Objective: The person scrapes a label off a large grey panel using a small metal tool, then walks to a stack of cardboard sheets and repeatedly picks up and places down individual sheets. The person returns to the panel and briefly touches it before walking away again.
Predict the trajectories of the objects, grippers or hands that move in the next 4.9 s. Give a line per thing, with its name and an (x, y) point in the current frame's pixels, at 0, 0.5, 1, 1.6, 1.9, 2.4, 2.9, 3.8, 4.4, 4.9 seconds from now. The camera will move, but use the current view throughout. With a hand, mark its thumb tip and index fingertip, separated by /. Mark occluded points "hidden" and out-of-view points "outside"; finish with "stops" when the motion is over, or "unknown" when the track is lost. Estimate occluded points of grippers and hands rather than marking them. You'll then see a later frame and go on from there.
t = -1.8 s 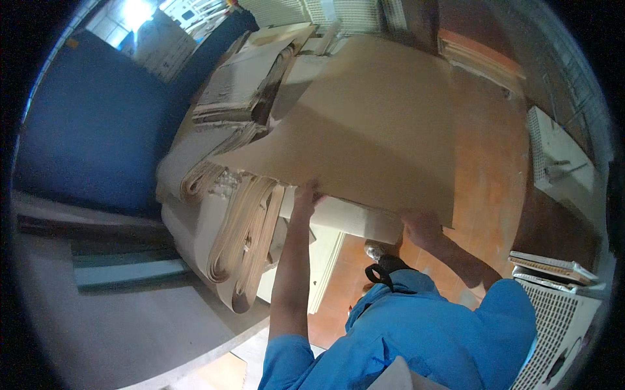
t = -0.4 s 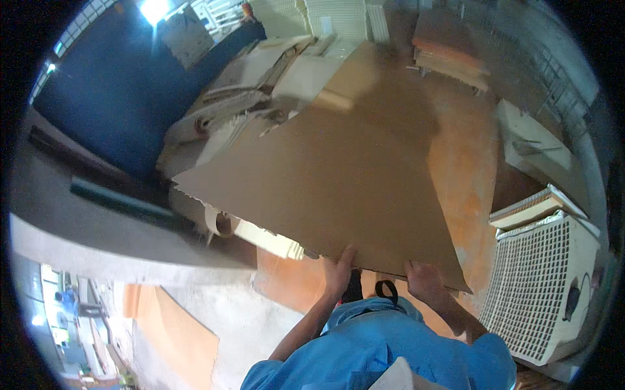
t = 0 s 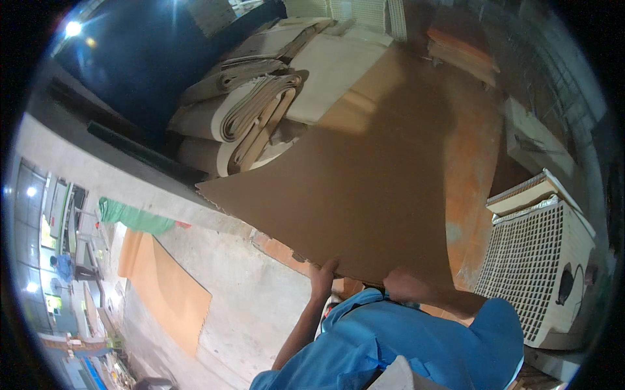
large brown cardboard sheet: (361, 190) (274, 294) (273, 328) (217, 359) (184, 376) (148, 366) (123, 344) (92, 294) (95, 276) (109, 274)
left hand: (335, 261)/(331, 252) (261, 367)/(266, 360) outside outside outside outside (159, 389)/(161, 389) (89, 301)/(88, 295) (92, 271)/(93, 270) (90, 254)/(91, 253)
right hand: (394, 294)/(396, 290) (311, 357)/(318, 350) (271, 348)/(273, 343) (223, 383)/(225, 381) (186, 384)/(188, 380) (146, 364)/(148, 363) (123, 343)/(125, 342) (89, 285)/(90, 284) (87, 272)/(89, 271) (116, 327)/(116, 328)

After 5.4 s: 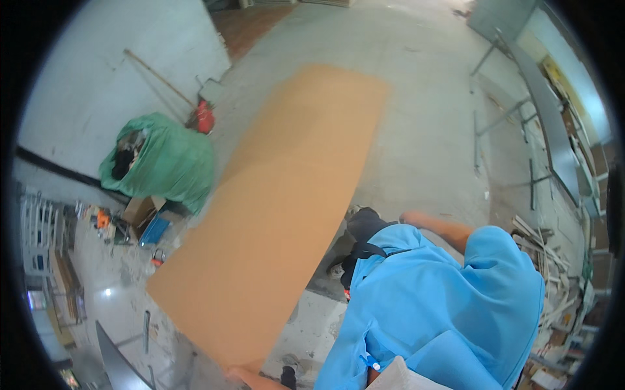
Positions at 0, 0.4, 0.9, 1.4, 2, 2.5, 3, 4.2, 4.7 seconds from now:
large brown cardboard sheet: (278, 205) (305, 128) stops
left hand: (225, 364)/(224, 367) (335, 272)/(327, 271) (355, 159)/(351, 164) (378, 102)/(379, 107) (373, 44)/(373, 47) (342, 23)/(345, 25) (308, 9)/(307, 11) (228, 15)/(229, 15) (217, 16)/(217, 15)
right hand: (401, 225)/(403, 223) (405, 206)/(406, 209) (438, 141)/(436, 145) (454, 144)/(453, 145) (428, 63)/(430, 65) (390, 27)/(391, 29) (356, 19)/(357, 20) (269, 1)/(269, 0) outside

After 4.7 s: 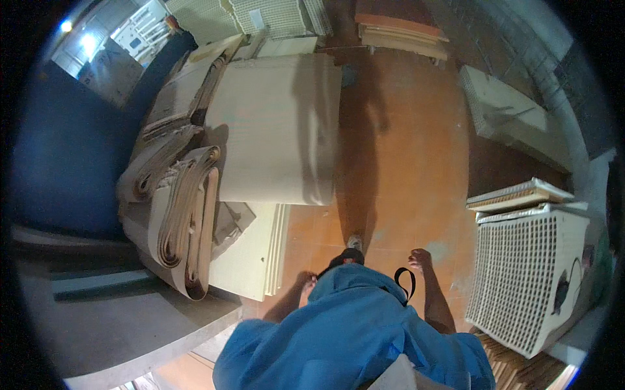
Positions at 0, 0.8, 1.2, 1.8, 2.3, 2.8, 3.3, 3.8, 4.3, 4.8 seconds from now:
bundle of corrugated cardboard sheets: hidden (287, 61) (287, 61) (287, 61) (287, 61) (286, 55) (273, 82) (279, 91) (305, 88) (309, 80)
folded stack of corrugated cardboard sheets: (273, 132) (273, 132) (273, 132) (273, 132) (278, 119) (247, 109) (257, 138) (275, 139) (279, 133) (287, 118)
left hand: (314, 274)/(316, 274) (338, 149)/(339, 152) (323, 120)/(323, 125) (331, 82)/(329, 89) (327, 62)/(324, 68) (308, 19)/(288, 25) (304, 68)/(293, 72) (304, 71)/(302, 84) (310, 76)/(305, 84) (312, 64)/(312, 70)
right hand: (419, 249)/(418, 253) (429, 137)/(430, 137) (377, 78)/(379, 81) (330, 77)/(334, 85) (329, 71)/(332, 75) (325, 59)/(318, 59) (330, 68)/(320, 74) (312, 75)/(313, 84) (317, 80)/(312, 72) (321, 68)/(314, 67)

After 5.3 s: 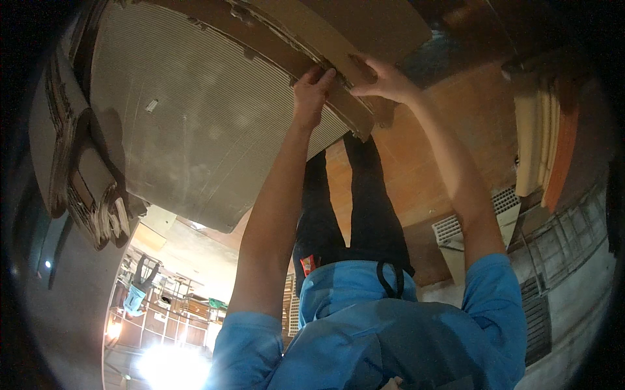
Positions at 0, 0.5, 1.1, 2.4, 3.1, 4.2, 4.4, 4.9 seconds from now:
bundle of corrugated cardboard sheets: (327, 39) (343, 44) (351, 45) (354, 51) (351, 42) (272, 80) (230, 108) (115, 198)
folded stack of corrugated cardboard sheets: (220, 112) (221, 112) (225, 105) (221, 110) (220, 107) (179, 188) (175, 297) (175, 297)
left hand: (331, 70)/(330, 69) (326, 77)/(319, 75) (343, 65)/(339, 64) (343, 70)/(343, 70) (365, 65)/(349, 61) (187, 243)/(185, 244) (173, 292)/(163, 297) (209, 319)/(198, 313)
right hand: (351, 88)/(354, 55) (376, 64)/(364, 40) (370, 68)/(361, 54) (370, 77)/(366, 71) (375, 69)/(371, 63) (271, 266)/(305, 250) outside/(165, 385) outside

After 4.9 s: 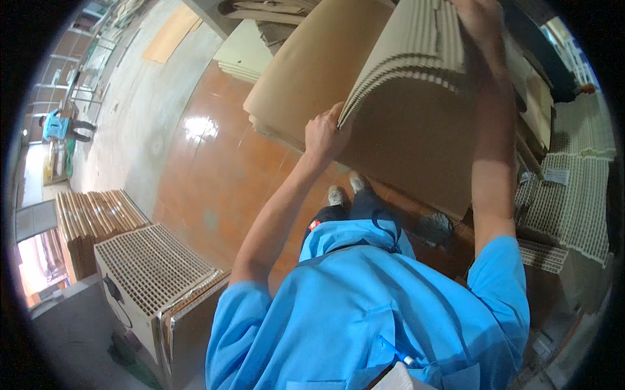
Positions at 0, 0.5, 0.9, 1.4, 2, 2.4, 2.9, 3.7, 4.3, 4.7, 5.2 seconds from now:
bundle of corrugated cardboard sheets: (415, 68) (377, 23) (376, 11) outside (115, 34) (117, 104) (119, 124) (106, 102) (94, 85) (89, 68) (98, 36)
left hand: (352, 122)/(343, 107) outside outside outside unknown
right hand: outside (371, 60)/(393, 42) (321, 78)/(357, 62) (369, 90)/(384, 89) (169, 76)/(155, 55) (174, 171)/(169, 168) (130, 171)/(127, 154) (99, 134)/(102, 126) (95, 115)/(98, 107) (91, 74)/(96, 67) (99, 18)/(109, 13)

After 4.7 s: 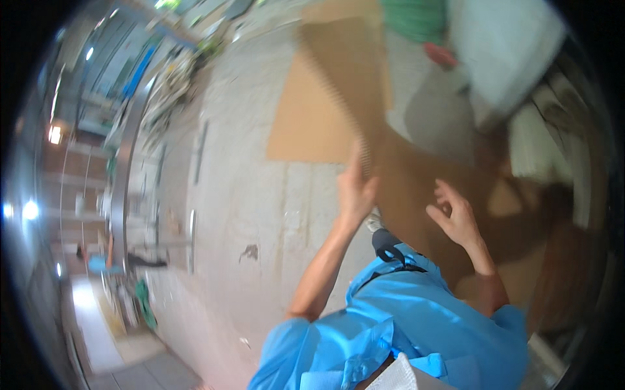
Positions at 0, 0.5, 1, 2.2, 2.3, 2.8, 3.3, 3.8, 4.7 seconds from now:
bundle of corrugated cardboard sheets: (415, 180) (285, 66) (289, 93) (247, 7) (251, 2) outside outside outside outside
left hand: (374, 166)/(360, 137) (277, 121)/(279, 87) (249, 122)/(257, 111) (234, 25)/(237, 16) (239, 19)/(244, 12) outside outside outside outside
right hand: (431, 209)/(439, 181) outside/(306, 7) (316, 79)/(336, 69) outside outside outside outside outside outside

